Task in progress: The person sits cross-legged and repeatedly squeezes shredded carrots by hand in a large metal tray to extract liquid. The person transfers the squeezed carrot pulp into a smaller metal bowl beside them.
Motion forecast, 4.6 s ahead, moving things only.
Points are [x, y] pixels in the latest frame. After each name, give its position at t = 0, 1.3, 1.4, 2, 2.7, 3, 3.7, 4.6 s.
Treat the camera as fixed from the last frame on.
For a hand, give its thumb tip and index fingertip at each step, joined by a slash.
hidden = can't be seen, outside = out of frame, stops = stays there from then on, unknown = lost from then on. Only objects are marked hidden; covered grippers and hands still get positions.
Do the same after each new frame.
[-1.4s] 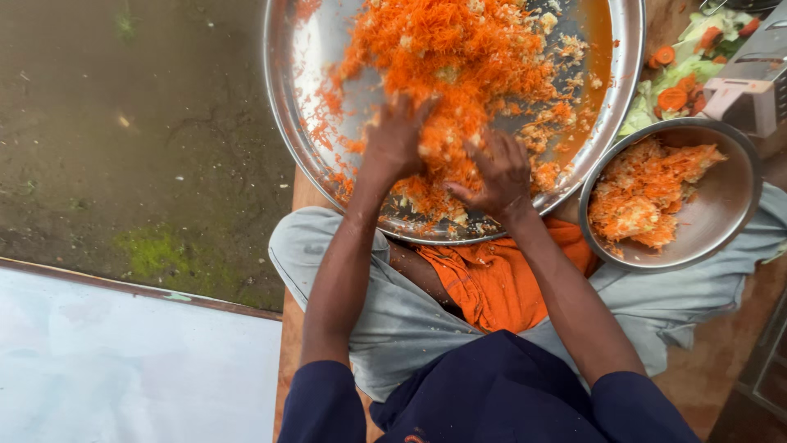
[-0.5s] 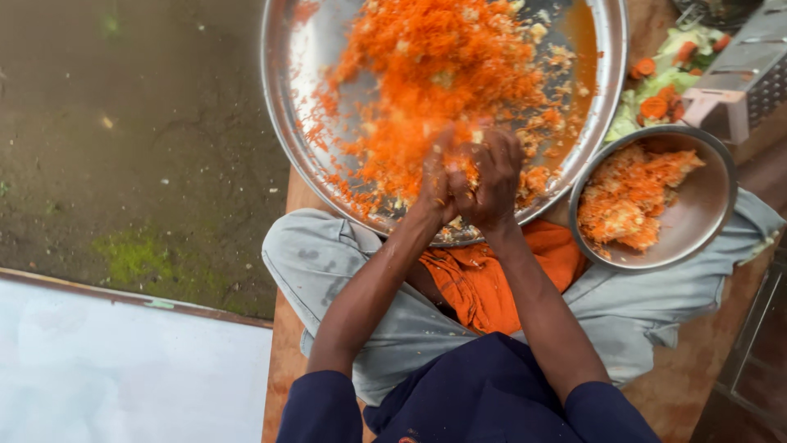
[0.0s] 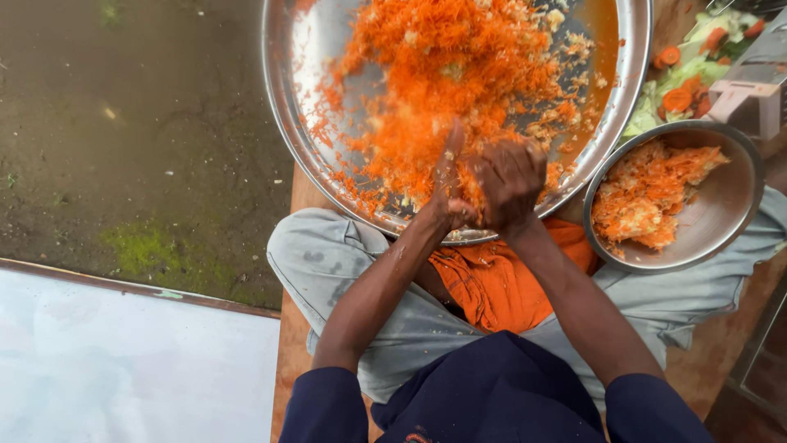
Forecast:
squeezed handful of shredded carrot: [472, 182] [479, 181] [474, 179] [474, 178] [483, 171] [487, 170] [487, 174] [482, 182]
left hand: [447, 170]/[493, 137] [460, 128]/[510, 144] [462, 131]/[501, 150] [461, 118]/[506, 147] [511, 153]/[508, 155] [485, 129]/[502, 141] [477, 146]/[503, 160] [483, 142]/[507, 152]
right hand: [466, 169]/[471, 157] [461, 209]/[468, 167] [452, 213]/[460, 175] [465, 199]/[472, 162] [474, 165]/[479, 152] [474, 163]/[480, 156] [471, 188]/[483, 162] [462, 177]/[471, 161]

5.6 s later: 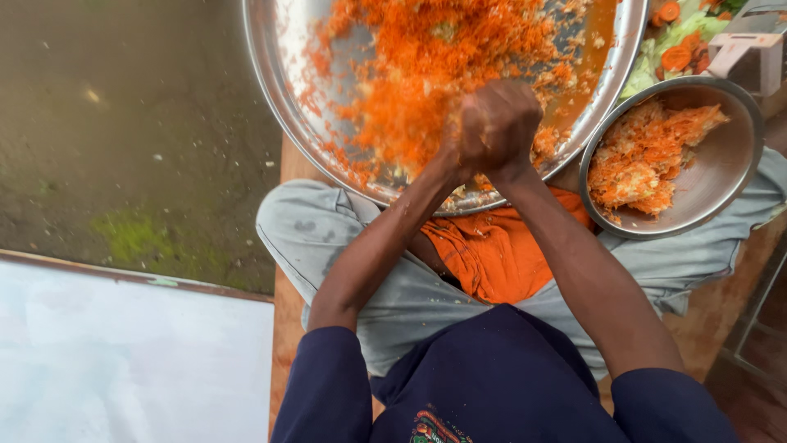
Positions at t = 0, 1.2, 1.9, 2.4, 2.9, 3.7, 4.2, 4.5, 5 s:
squeezed handful of shredded carrot: [483, 127] [466, 151] [456, 164] [466, 171] [460, 168] [469, 131] [472, 120] [492, 125] [462, 109]
left hand: [484, 107]/[503, 122] [457, 101]/[492, 118] [457, 99]/[506, 123] [443, 116]/[493, 131] [461, 114]/[495, 137] [480, 93]/[502, 103] [488, 93]/[502, 98] [494, 62]/[553, 91] [470, 73]/[502, 97]
right hand: [470, 104]/[475, 121] [484, 184]/[492, 123] [496, 173]/[486, 147] [490, 173]/[489, 141] [466, 148]/[472, 140] [481, 123]/[479, 101] [490, 148]/[499, 107] [519, 139]/[521, 98] [487, 130]/[486, 120]

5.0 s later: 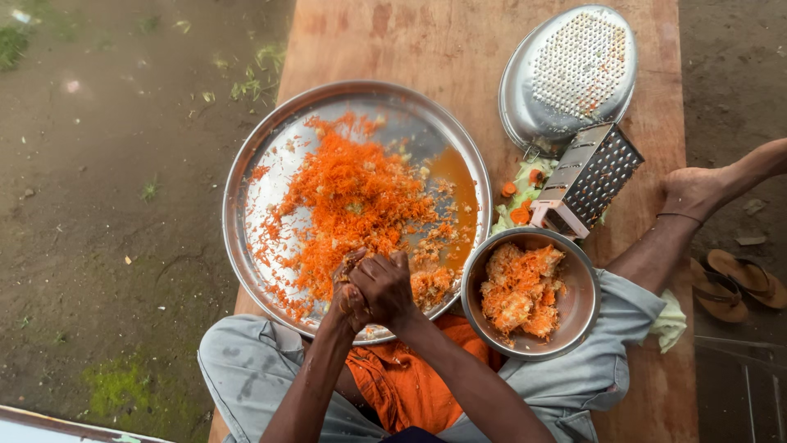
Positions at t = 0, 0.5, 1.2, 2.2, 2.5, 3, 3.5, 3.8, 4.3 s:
squeezed handful of shredded carrot: [359, 276] [360, 278] [380, 276] [541, 296] [490, 295] stops
loose pile of shredded carrot: [352, 199] [352, 199] [352, 199] [352, 199] [352, 199] [352, 199] [340, 212] [334, 209] [333, 242]
left hand: [352, 251]/[381, 267] [347, 249]/[373, 259] [367, 245]/[388, 247] [510, 296]/[511, 287] [479, 289]/[484, 288] [342, 261]/[335, 250] [317, 207]/[306, 186] [343, 201]/[334, 168] [315, 269]/[327, 249]
right hand: [346, 288]/[356, 282] [345, 268]/[350, 268] [364, 257]/[371, 254] [597, 273]/[558, 277] [562, 296]/[541, 285] [455, 250]/[448, 246] [374, 200]/[376, 188] [340, 191]/[354, 162] [386, 255]/[372, 248]

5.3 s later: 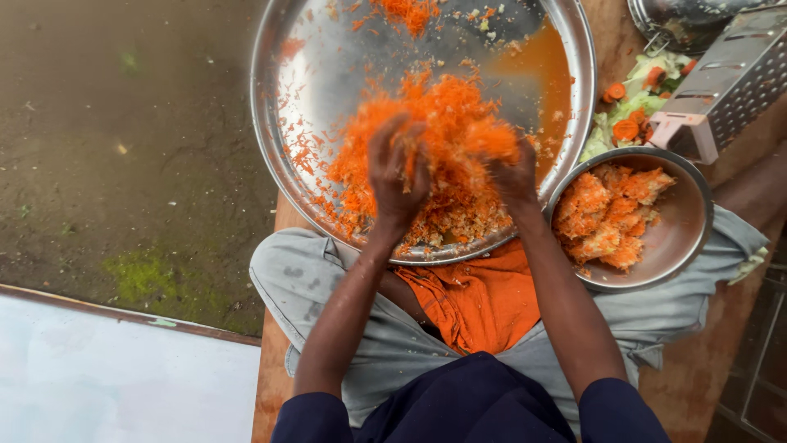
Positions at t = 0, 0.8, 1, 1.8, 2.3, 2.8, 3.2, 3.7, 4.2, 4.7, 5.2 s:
squeezed handful of shredded carrot: hidden [467, 177] [455, 186] [457, 184] [455, 184] [463, 177] [451, 179] [449, 175] [453, 177] [458, 185] [457, 177]
loose pile of shredded carrot: [437, 145] [405, 133] stops
left hand: [420, 143]/[421, 127] [441, 153]/[466, 147] [442, 151]/[468, 148] [456, 145]/[469, 159] [460, 147]/[476, 152] [464, 164]/[475, 150] [448, 140]/[467, 150] [445, 139]/[472, 147] [445, 135]/[467, 140] [460, 139]/[483, 152] [471, 141]/[487, 151]
right hand: [497, 153]/[486, 138] [464, 202]/[484, 136] [439, 192]/[451, 152] [445, 167]/[446, 165] [454, 167]/[453, 173] [448, 184]/[457, 150] [438, 198]/[447, 164] [443, 198]/[439, 162] [440, 181]/[436, 157] [434, 201]/[454, 172] [426, 199]/[453, 170]

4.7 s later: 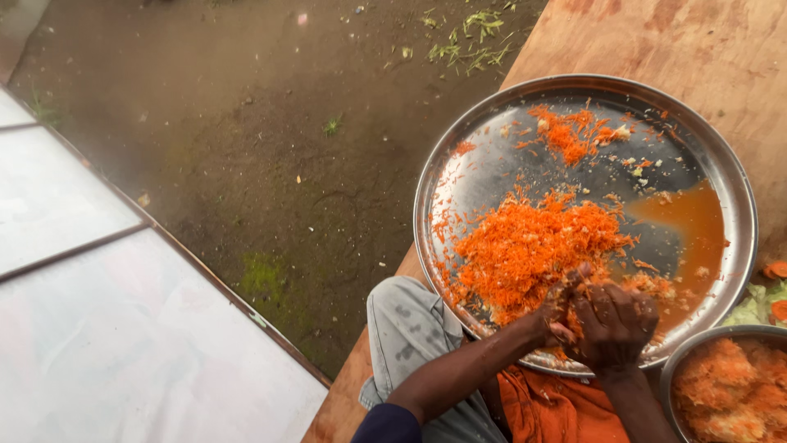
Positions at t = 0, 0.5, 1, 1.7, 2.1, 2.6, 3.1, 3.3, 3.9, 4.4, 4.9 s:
squeezed handful of shredded carrot: [580, 313] [579, 307] [582, 301] [578, 290] [584, 302] [570, 300] [589, 304] [589, 300] [574, 301] [576, 310] [590, 316]
left hand: [592, 276]/[613, 295] [601, 283]/[614, 298] [602, 270]/[618, 285] [605, 271]/[620, 290] [605, 270]/[619, 290] [605, 267]/[620, 289] [605, 275]/[612, 295] [595, 273]/[596, 281] [553, 282]/[586, 294] [566, 279]/[594, 294] [578, 286]/[608, 307]
right hand: [558, 314]/[582, 300] [548, 311]/[579, 298] [562, 284]/[581, 277] [553, 296]/[581, 261] [573, 305]/[587, 275] [565, 302]/[577, 265] [578, 302]/[591, 281] [580, 297]/[594, 277] [558, 296]/[581, 285] [570, 285]/[574, 287] [580, 287]/[592, 304]

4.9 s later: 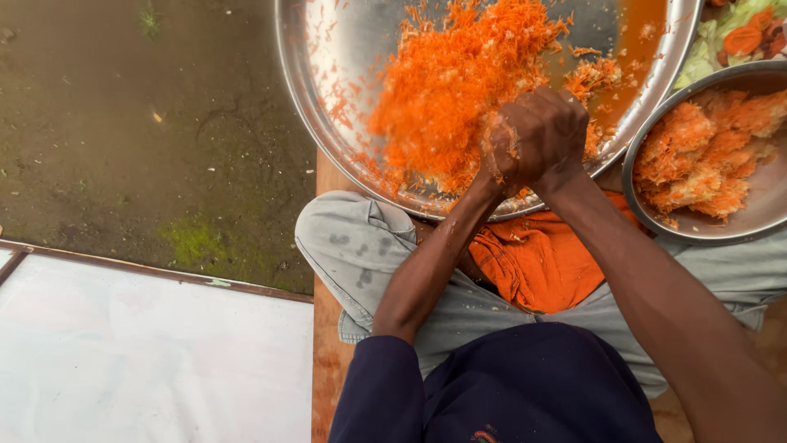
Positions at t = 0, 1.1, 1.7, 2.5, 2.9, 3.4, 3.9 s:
squeezed handful of shredded carrot: [519, 140] [542, 141] [520, 153] [518, 156] [521, 156] [508, 155] [598, 156]
left hand: [498, 106]/[538, 111] [516, 92]/[571, 129] [500, 104]/[543, 132] [541, 148]/[541, 146] [533, 141]/[536, 144] [514, 129]/[528, 129] [564, 121]/[592, 135]
right hand: [493, 123]/[515, 131] [519, 175]/[537, 113] [517, 158]/[529, 136] [497, 148]/[519, 148] [493, 149]/[517, 148] [499, 135]/[508, 145] [659, 121]/[613, 138]

